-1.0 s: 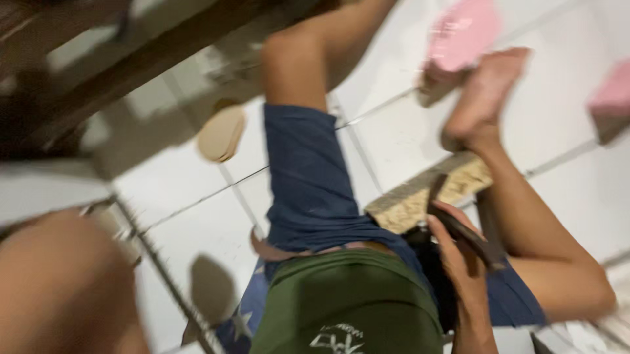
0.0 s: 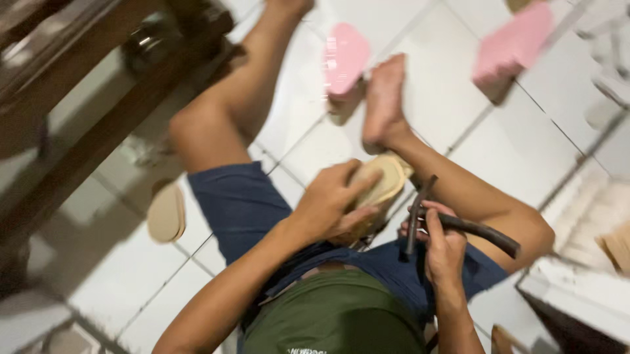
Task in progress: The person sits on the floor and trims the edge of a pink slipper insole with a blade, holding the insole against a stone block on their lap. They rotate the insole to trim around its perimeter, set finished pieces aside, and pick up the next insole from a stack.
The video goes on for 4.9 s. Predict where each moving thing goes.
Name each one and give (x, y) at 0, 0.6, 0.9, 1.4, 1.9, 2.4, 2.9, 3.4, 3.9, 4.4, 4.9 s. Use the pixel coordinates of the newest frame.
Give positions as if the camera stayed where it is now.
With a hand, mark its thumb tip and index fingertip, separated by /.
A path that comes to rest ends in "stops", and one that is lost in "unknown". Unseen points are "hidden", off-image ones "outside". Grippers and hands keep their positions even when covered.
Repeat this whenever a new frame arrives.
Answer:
dark T-shaped trimming blade tool: (448, 222) (398, 219) (406, 174) (413, 195) (403, 217) (409, 210) (377, 163) (392, 193) (394, 201) (395, 208) (397, 201)
beige insole with pink edge: (378, 183) (359, 203) (364, 206) (361, 210) (357, 210) (361, 208) (366, 209) (362, 211) (367, 213) (366, 215) (370, 218)
left hand: (369, 213)/(374, 178) (354, 201)/(364, 189) (362, 204)/(360, 193) (353, 217)/(355, 197) outside/(482, 323) (351, 211)/(356, 191) (363, 203)/(361, 199) (365, 202)/(362, 194) (364, 203)/(362, 196) (361, 205)/(358, 193) (360, 207)/(356, 200)
right hand: (432, 213)/(425, 204) (383, 225)/(392, 227) (390, 179)/(410, 176) (397, 203)/(414, 208) (389, 226)/(402, 235) (394, 218)/(408, 227) (382, 182)/(395, 181) (384, 204)/(399, 205) (386, 209)/(399, 210) (382, 214)/(402, 225) (381, 209)/(399, 215)

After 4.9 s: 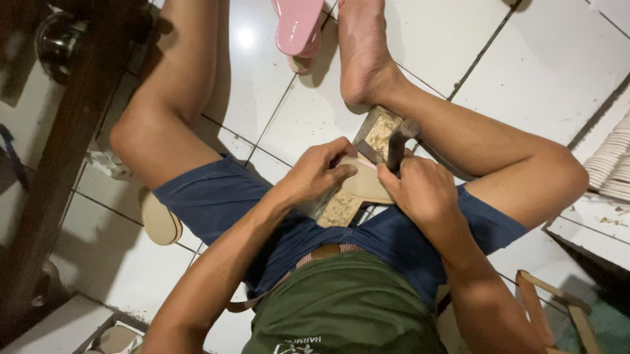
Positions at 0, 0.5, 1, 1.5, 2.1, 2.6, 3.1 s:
beige insole with pink edge: (366, 181) (367, 186) (365, 192) (364, 190) (360, 194) (356, 196) (353, 197)

